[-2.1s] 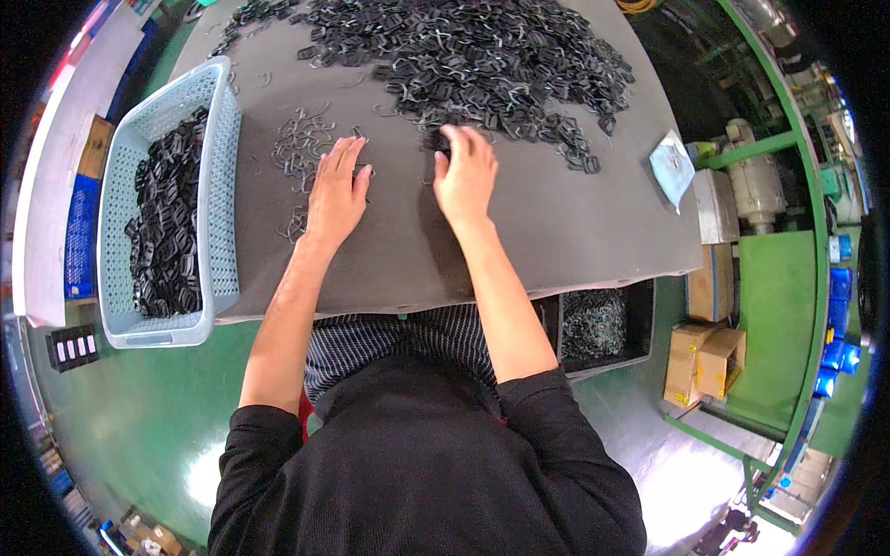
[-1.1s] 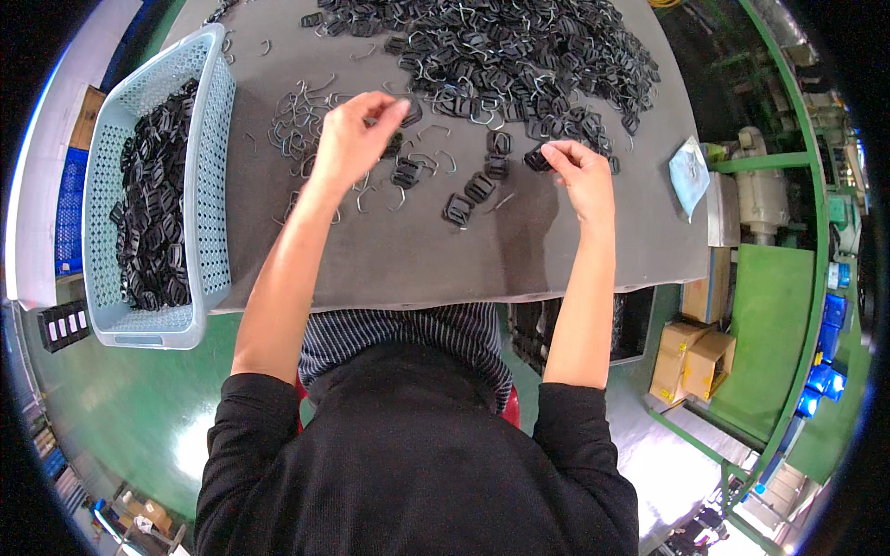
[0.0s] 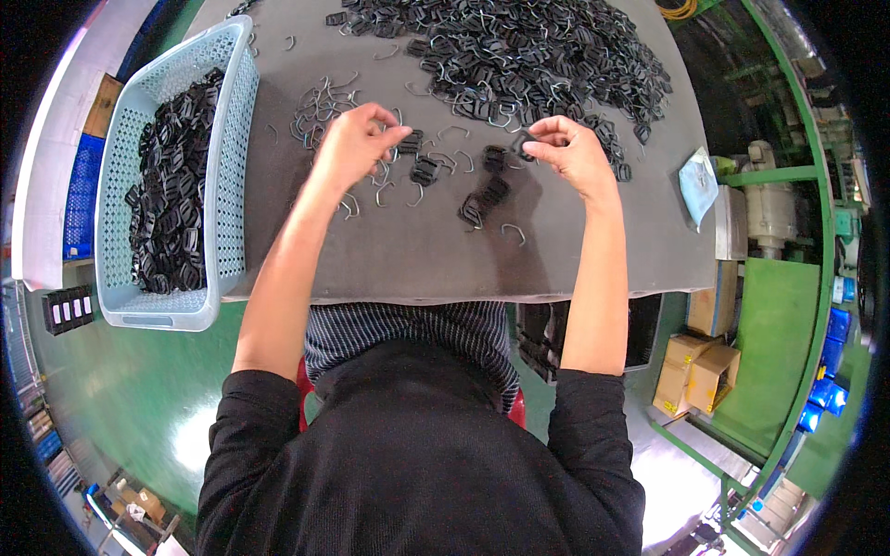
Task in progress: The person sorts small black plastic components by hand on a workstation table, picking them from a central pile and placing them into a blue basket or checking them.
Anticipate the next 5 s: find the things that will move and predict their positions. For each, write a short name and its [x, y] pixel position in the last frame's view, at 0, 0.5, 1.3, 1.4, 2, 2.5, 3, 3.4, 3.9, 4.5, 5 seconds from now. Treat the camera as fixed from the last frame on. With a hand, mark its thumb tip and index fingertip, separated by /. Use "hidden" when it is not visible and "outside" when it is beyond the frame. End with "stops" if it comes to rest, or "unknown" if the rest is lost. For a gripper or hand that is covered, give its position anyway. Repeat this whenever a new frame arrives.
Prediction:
handful of black plastic buckles: [373, 132] [357, 153] [396, 142] [378, 154] [331, 188] [141, 182] hidden hidden hidden hidden hidden
handful of black plastic buckles: [524, 145] [522, 146] [554, 197] [528, 183] [527, 195] [485, 206] [459, 144] hidden hidden hidden hidden
bunch of metal wire hooks: [320, 117] [320, 117] [320, 117] [320, 117] [320, 117] [320, 117] [320, 117] [322, 155] [372, 135] [364, 120] [396, 181]
left hand: [401, 132]/[390, 128] [377, 118]/[380, 133] [427, 141]/[419, 149] [419, 137]/[413, 146] [352, 146]/[351, 161] [158, 151]/[155, 155] [328, 256]/[328, 247] [367, 227]/[325, 177] [343, 78]/[299, 63] [361, 44]/[343, 27] [381, 161]/[389, 137]
right hand: [524, 150]/[529, 136] [504, 156]/[513, 143] [542, 167]/[537, 165] [506, 191]/[516, 179] [511, 207]/[528, 200] [482, 211]/[493, 195] [467, 142]/[479, 135] [216, 136]/[235, 104] [500, 165]/[535, 137] [397, 135]/[422, 91] [406, 182]/[411, 139]

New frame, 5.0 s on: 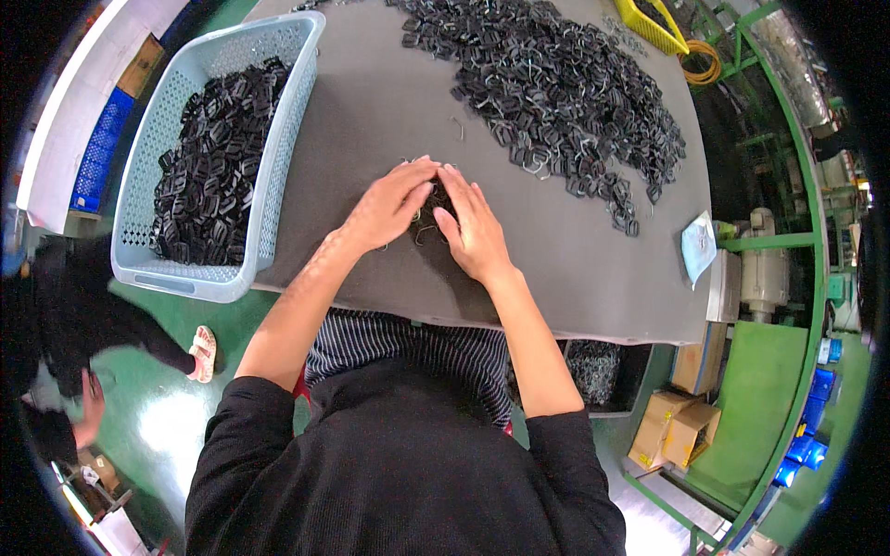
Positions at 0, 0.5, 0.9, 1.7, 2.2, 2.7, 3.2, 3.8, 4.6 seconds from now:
bunch of metal wire hooks: [431, 206] [419, 218] [458, 203] hidden hidden hidden hidden hidden hidden
clump of black buckles and hooks: hidden hidden hidden [632, 212] [578, 173] [457, 172] [460, 184] [436, 196] [436, 196]
handful of black plastic buckles: hidden hidden hidden hidden hidden [404, 109] [404, 109] [403, 111] [417, 126]
left hand: [420, 185]/[431, 164] [393, 182]/[405, 168] [335, 156]/[359, 141] [443, 177]/[453, 174] [447, 197]/[456, 186] [407, 180]/[400, 145] [458, 168]/[462, 143] [408, 110]/[399, 92] [427, 125]/[438, 104]
right hand: [440, 208]/[452, 169] [425, 221]/[433, 182] [412, 205]/[420, 173] [629, 359]/[637, 354] [554, 158]/[585, 139] [501, 137]/[510, 125] [499, 173]/[491, 144] [458, 128]/[459, 122] [490, 150]/[498, 136]

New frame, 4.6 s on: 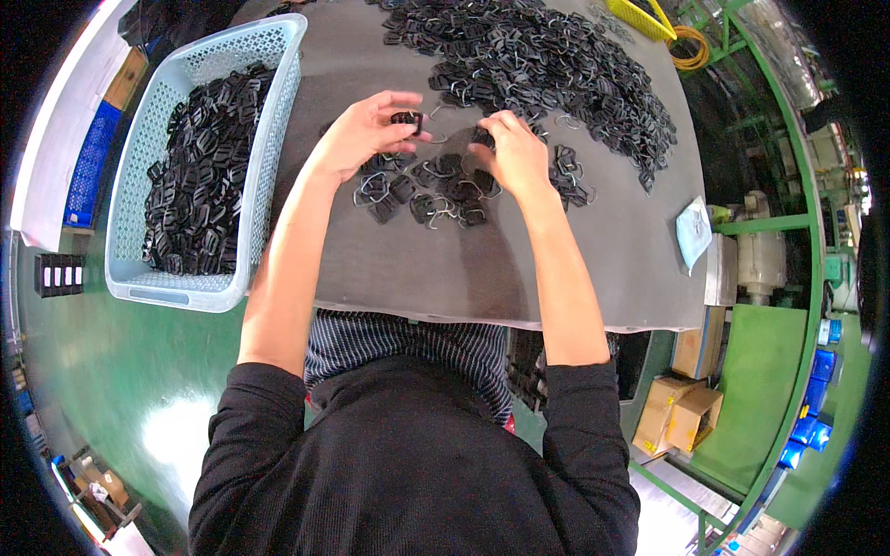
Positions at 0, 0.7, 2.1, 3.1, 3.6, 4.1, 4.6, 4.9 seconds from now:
handful of black plastic buckles: [406, 122] [396, 151] [375, 168] [328, 163] [336, 184] [326, 198] [387, 215] [220, 194]
handful of black plastic buckles: [483, 138] [488, 125] [465, 142] [416, 168] [422, 128] [431, 154] [441, 173] [439, 181]
left hand: [416, 120]/[426, 99] [409, 140]/[407, 144] [380, 173]/[364, 160] [365, 157]/[357, 161] [362, 186]/[358, 183] [322, 175]/[335, 170] [397, 223]/[381, 214] [252, 176]/[234, 171]
right hand: [481, 143]/[488, 129] [495, 128]/[501, 120] [448, 154]/[456, 146] [415, 178]/[431, 160] [392, 135]/[394, 126] [407, 137]/[408, 138] [434, 200]/[445, 178] [431, 205]/[443, 175]

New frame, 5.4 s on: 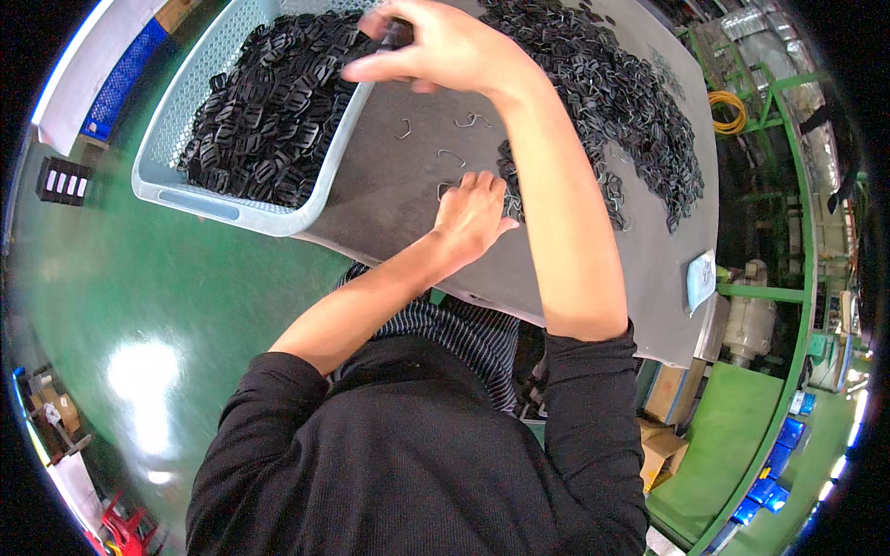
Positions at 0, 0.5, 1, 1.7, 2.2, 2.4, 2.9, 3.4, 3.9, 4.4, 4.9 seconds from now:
handful of black plastic buckles: hidden [462, 161] [453, 150] [488, 166] [508, 175] [498, 172] [469, 162] [492, 195] [493, 159] [514, 187] [518, 161]
handful of black plastic buckles: hidden [505, 147] [557, 152] [578, 183] [586, 183] [517, 142] [516, 153] [596, 174] [576, 184] [538, 207] [581, 199]
left hand: [508, 220]/[492, 196] [470, 147]/[475, 144] [460, 139]/[463, 116] [492, 140]/[482, 128] [510, 178]/[503, 163] [492, 177]/[486, 161] [488, 152]/[490, 155] [496, 207]/[487, 185] [517, 171]/[512, 179] [518, 196]/[498, 176] [525, 154]/[510, 154]
right hand: [374, 74]/[394, 36] [499, 161]/[520, 137] [568, 150]/[567, 141] [554, 183]/[559, 175] [583, 159]/[579, 156] [510, 147]/[522, 140] [512, 164]/[523, 146] [593, 153]/[585, 149] [569, 176]/[565, 168] [531, 212]/[539, 204] [568, 193]/[571, 194]

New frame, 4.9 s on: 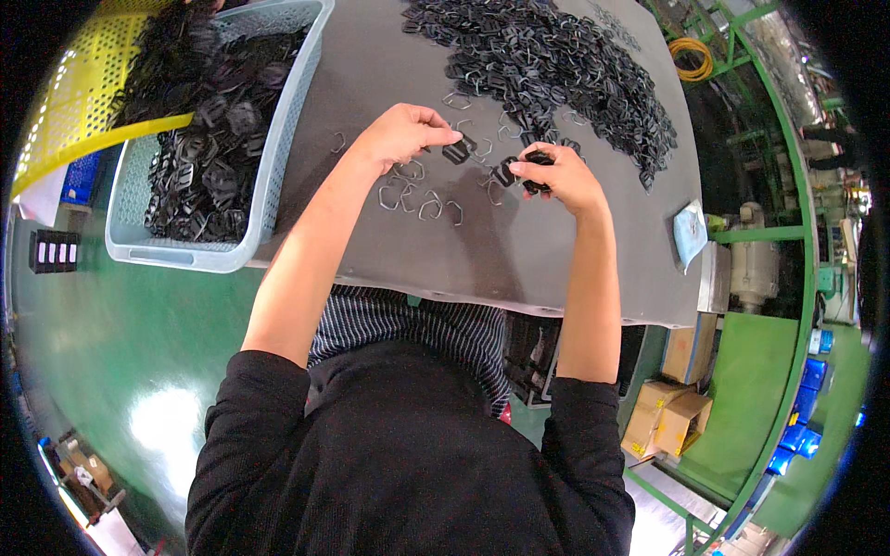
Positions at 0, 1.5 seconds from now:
left hand: [458, 138]/[445, 142] [436, 122]/[422, 87]
right hand: [513, 168]/[520, 168] [466, 144]/[494, 118]

